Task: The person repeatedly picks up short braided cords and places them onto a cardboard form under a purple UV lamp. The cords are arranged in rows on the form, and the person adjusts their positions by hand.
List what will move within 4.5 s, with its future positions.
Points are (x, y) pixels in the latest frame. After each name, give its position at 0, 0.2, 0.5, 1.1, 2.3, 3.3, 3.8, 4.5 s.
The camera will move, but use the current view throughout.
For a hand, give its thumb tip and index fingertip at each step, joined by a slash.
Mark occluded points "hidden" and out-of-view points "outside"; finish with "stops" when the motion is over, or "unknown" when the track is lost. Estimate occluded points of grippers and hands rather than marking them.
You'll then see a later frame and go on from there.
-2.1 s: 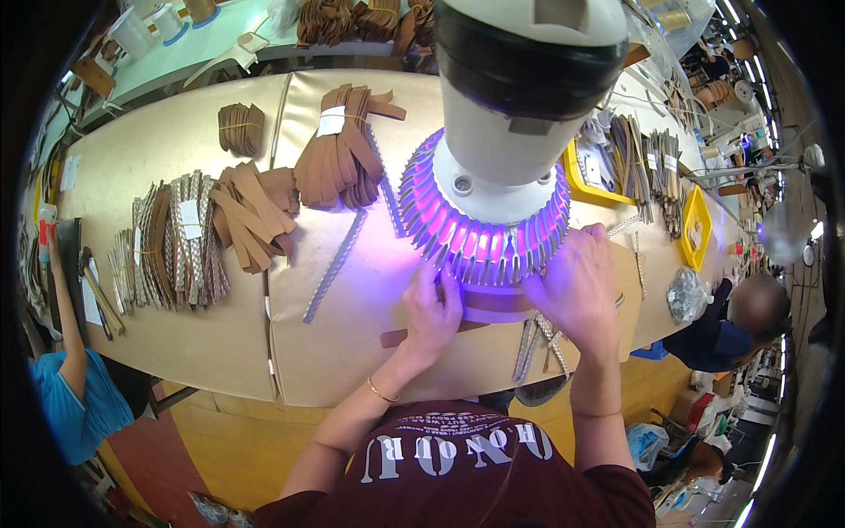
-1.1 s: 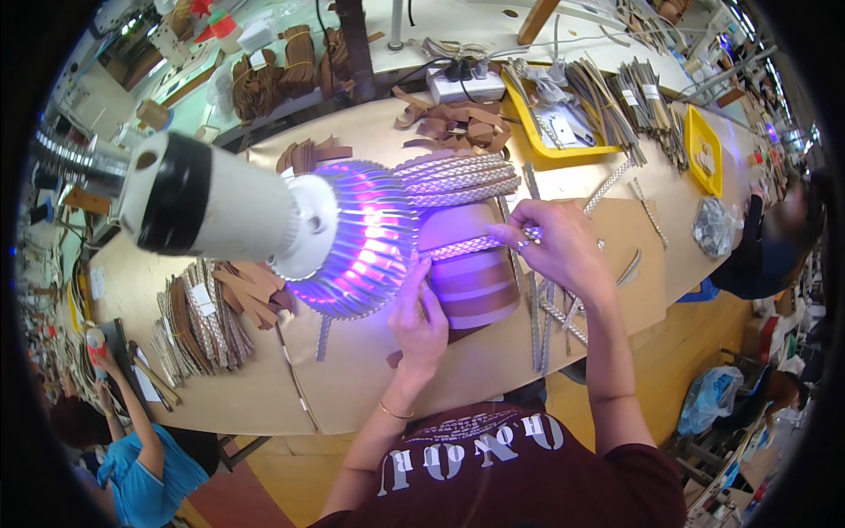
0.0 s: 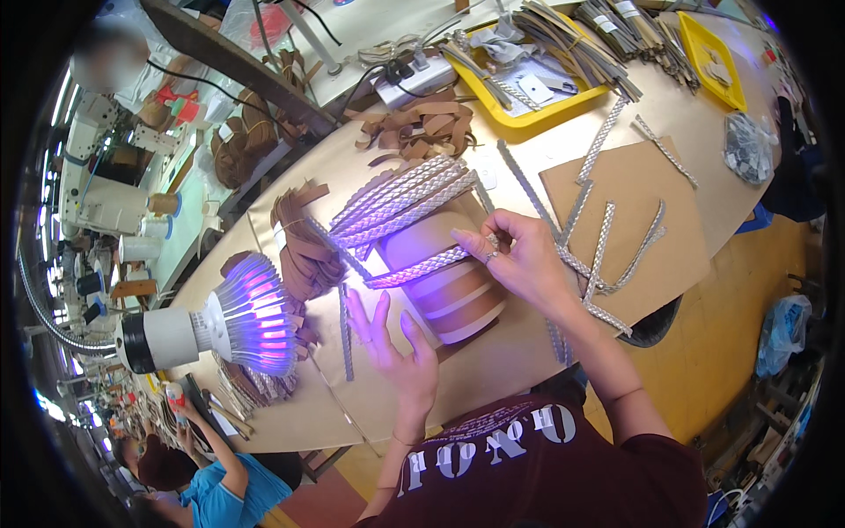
silver braided cord: (422, 268) (426, 264) (434, 258) (440, 255) (436, 251) hidden hidden hidden
silver braided cord: (483, 198) (483, 198) (483, 198) (483, 198) (483, 198) (483, 198) (504, 224) (482, 263)
left hand: (403, 315)/(384, 293) (444, 318)/(422, 284) (465, 310)/(433, 270) (469, 308)/(435, 271) (464, 311)/(432, 271) (408, 313)/(377, 282) (419, 338)/(402, 315) (475, 351)/(455, 305)
right hand: (457, 239)/(487, 248) (441, 241)/(477, 245) (455, 241)/(474, 245) (468, 236)/(480, 242) (453, 236)/(468, 243) (511, 227)/(525, 227) (507, 224)/(518, 232) (491, 267)/(497, 275)

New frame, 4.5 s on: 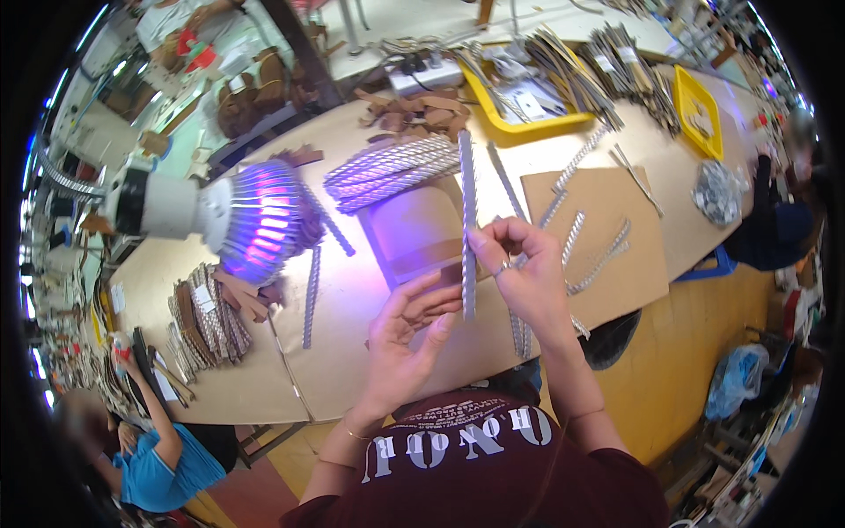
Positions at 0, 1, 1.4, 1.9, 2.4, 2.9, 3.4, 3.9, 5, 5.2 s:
silver braided cord: (469, 224) (349, 251) (373, 243) (379, 280) (383, 275) (378, 275) (383, 273) (395, 266) stops
left hand: (447, 314)/(432, 270) (372, 248)/(367, 219) (374, 257)/(372, 237) (432, 300)/(420, 273) (439, 305)/(420, 271) (429, 298)/(406, 266) (437, 301)/(416, 270) (447, 305)/(424, 270) stops
right hand: (472, 237)/(475, 248) (414, 248)/(419, 231) (422, 231)/(439, 219) (430, 257)/(455, 258) (428, 254)/(455, 252) (427, 253)/(456, 253) (431, 246)/(455, 253) (428, 237)/(451, 250) (430, 244)/(449, 253) (431, 244)/(453, 252)

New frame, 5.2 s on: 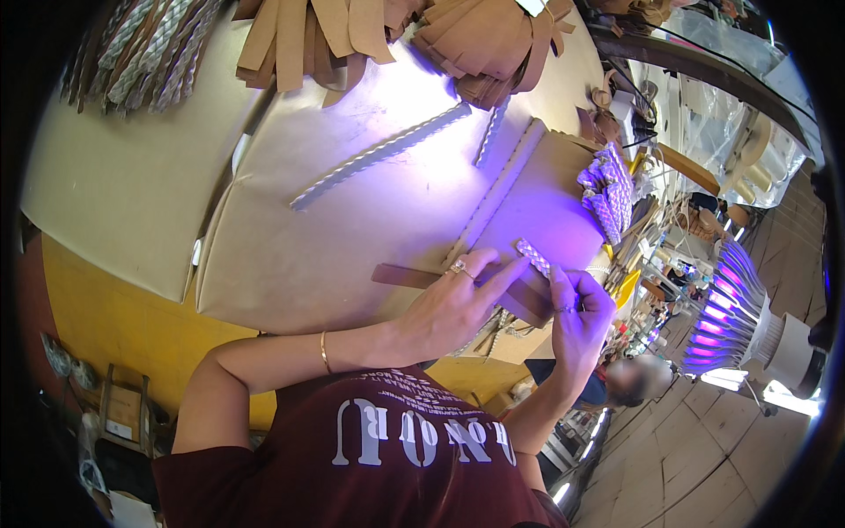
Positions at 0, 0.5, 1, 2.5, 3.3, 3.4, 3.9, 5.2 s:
silver braided cord: (537, 260) (539, 260) (537, 263) (544, 272) (514, 258) (525, 252) (534, 237) (500, 222)
left hand: (487, 296)/(521, 261) (488, 295)/(523, 261) (486, 296)/(517, 261) (488, 281)/(516, 246) (471, 278)/(508, 243) (491, 296)/(535, 262) (494, 281)/(539, 237) (506, 299)/(542, 243)
right hand: (556, 269)/(552, 285) (560, 266)/(551, 281) (547, 279)/(552, 293) (564, 293)/(572, 301) (546, 279)/(544, 283) (551, 266)/(547, 266) (580, 270)/(568, 268) (551, 248)/(521, 251)

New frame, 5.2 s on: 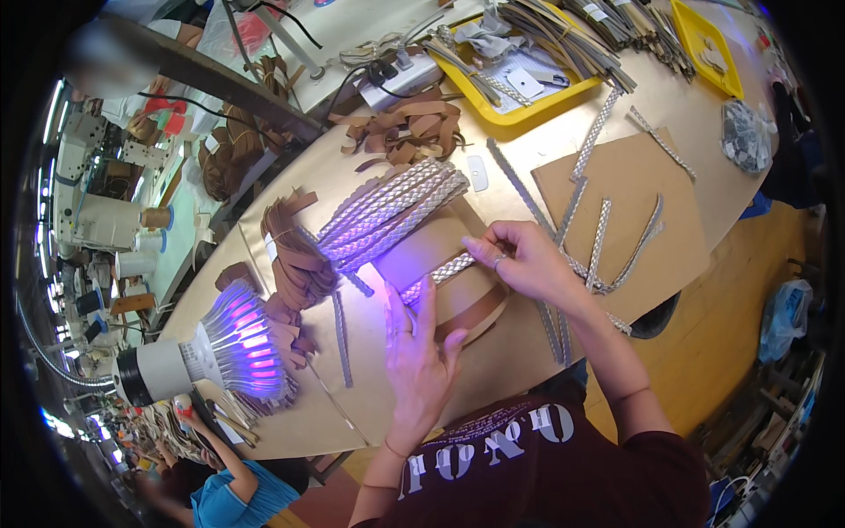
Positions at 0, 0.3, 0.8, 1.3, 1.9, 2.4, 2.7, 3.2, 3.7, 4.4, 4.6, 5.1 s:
silver braided cord: (442, 273) (443, 275) (435, 272) (441, 257) (418, 214) hidden hidden hidden hidden hidden hidden hidden
brown leather strip: (471, 314) (471, 314) (471, 314) (471, 314) (471, 314) (457, 319) (446, 328) (427, 280) (436, 275) stops
silver braided cord: (631, 261) (631, 261) (631, 261) (631, 261) (631, 261) (631, 261) (631, 261) (631, 261) (631, 261) (631, 261) (631, 261) (654, 281)
silver braided cord: (651, 223) (651, 223) (651, 223) (651, 223) (651, 223) (651, 223) (651, 223) (651, 223) (651, 223) (651, 223) (651, 223) (672, 260)
left hand: (469, 328)/(424, 279) (466, 329)/(423, 282) (457, 324)/(421, 279) (456, 319)/(406, 282) (441, 327)/(424, 307) (443, 341)/(427, 340) (431, 342)/(407, 336) (392, 311)/(367, 301) (367, 337)/(344, 321) (448, 361)/(447, 358) (502, 367)/(507, 366) (623, 304)/(621, 259)
right hand: (466, 245)/(484, 259) (460, 248)/(479, 260) (456, 247)/(478, 260) (466, 236)/(467, 245) (467, 170)/(480, 142) (490, 315)/(500, 283) (468, 340)/(472, 299) (473, 244)/(487, 239) (676, 181)/(690, 178) (685, 162)/(686, 160) (672, 194)/(678, 186) (673, 263)/(675, 252)

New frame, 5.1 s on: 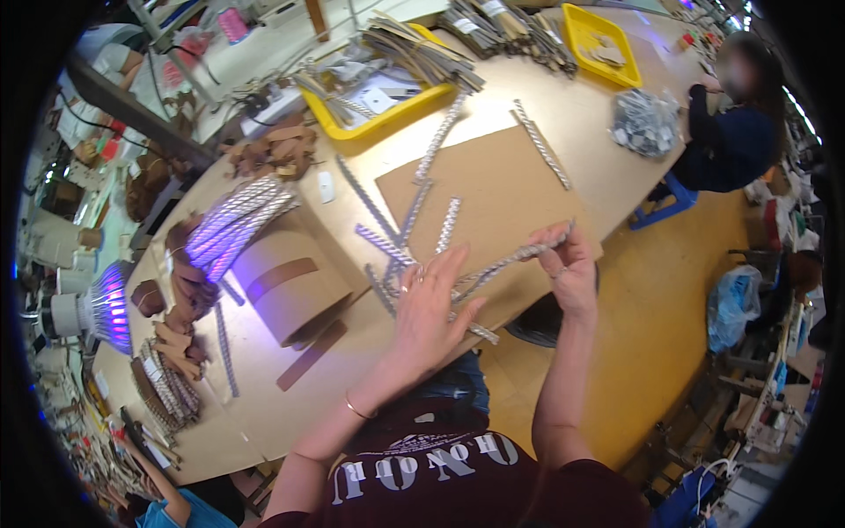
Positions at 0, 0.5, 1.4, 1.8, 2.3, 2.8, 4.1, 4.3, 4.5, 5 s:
silver braided cord: (499, 267) (493, 277) (425, 272) stops
silver braided cord: (535, 247) (484, 246) (382, 252) (357, 311) (352, 305) (338, 283) (253, 277) (254, 271) (252, 281) (276, 274)
left hand: (481, 299)/(466, 251) (448, 275)/(451, 264) (371, 315)/(381, 285) (360, 342)/(376, 321) (351, 335)/(380, 338) (287, 317)/(342, 303) (216, 310)/(213, 285) (220, 308)/(221, 281) (223, 310)/(240, 291) (286, 328)/(268, 307)
right hand: (537, 250)/(540, 239) (548, 244)/(534, 224) (468, 216)/(470, 190) (357, 303)/(349, 288) (354, 291)/(345, 276) (351, 210)/(343, 198) (324, 256)/(311, 241) (327, 247)/(315, 226) (296, 253)/(284, 210) (287, 270)/(304, 261)

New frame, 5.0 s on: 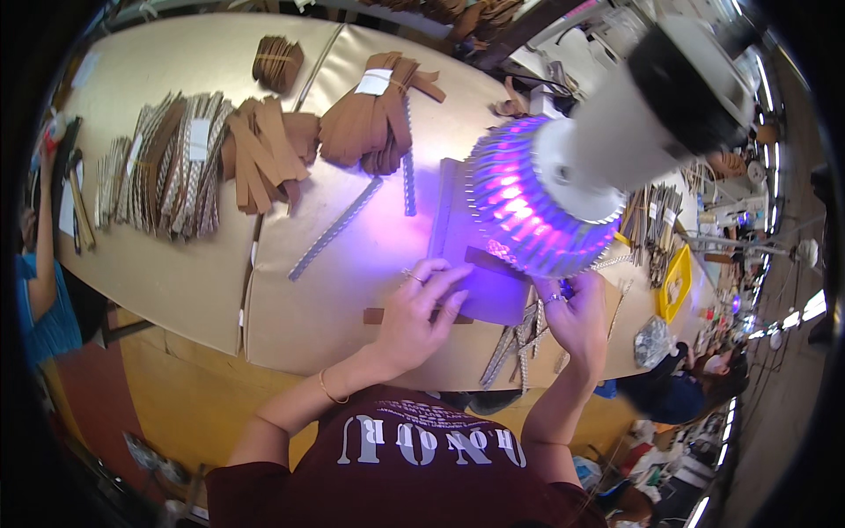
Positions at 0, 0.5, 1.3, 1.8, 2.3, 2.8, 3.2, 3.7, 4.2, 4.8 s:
silver braided cord: (504, 252) (497, 264) (497, 260) (496, 260) (494, 261) (501, 267) (542, 286) (491, 262) (495, 267) (499, 267)
left hand: (463, 292)/(466, 262) (477, 306)/(481, 268) (479, 306)/(483, 265) (480, 307)/(484, 266) (477, 306)/(477, 261) (469, 305)/(473, 264) (461, 300)/(468, 263) (455, 293)/(472, 257) (471, 321)/(491, 274) (486, 328)/(490, 270)
right hand: (532, 272)/(537, 273) (508, 262)/(519, 274) (509, 261)/(517, 273) (509, 260)/(519, 272) (502, 258)/(514, 270) (539, 290)/(551, 285) (529, 269)/(540, 282) (515, 267)/(528, 281) (520, 273)/(528, 262) (529, 269)/(539, 260)

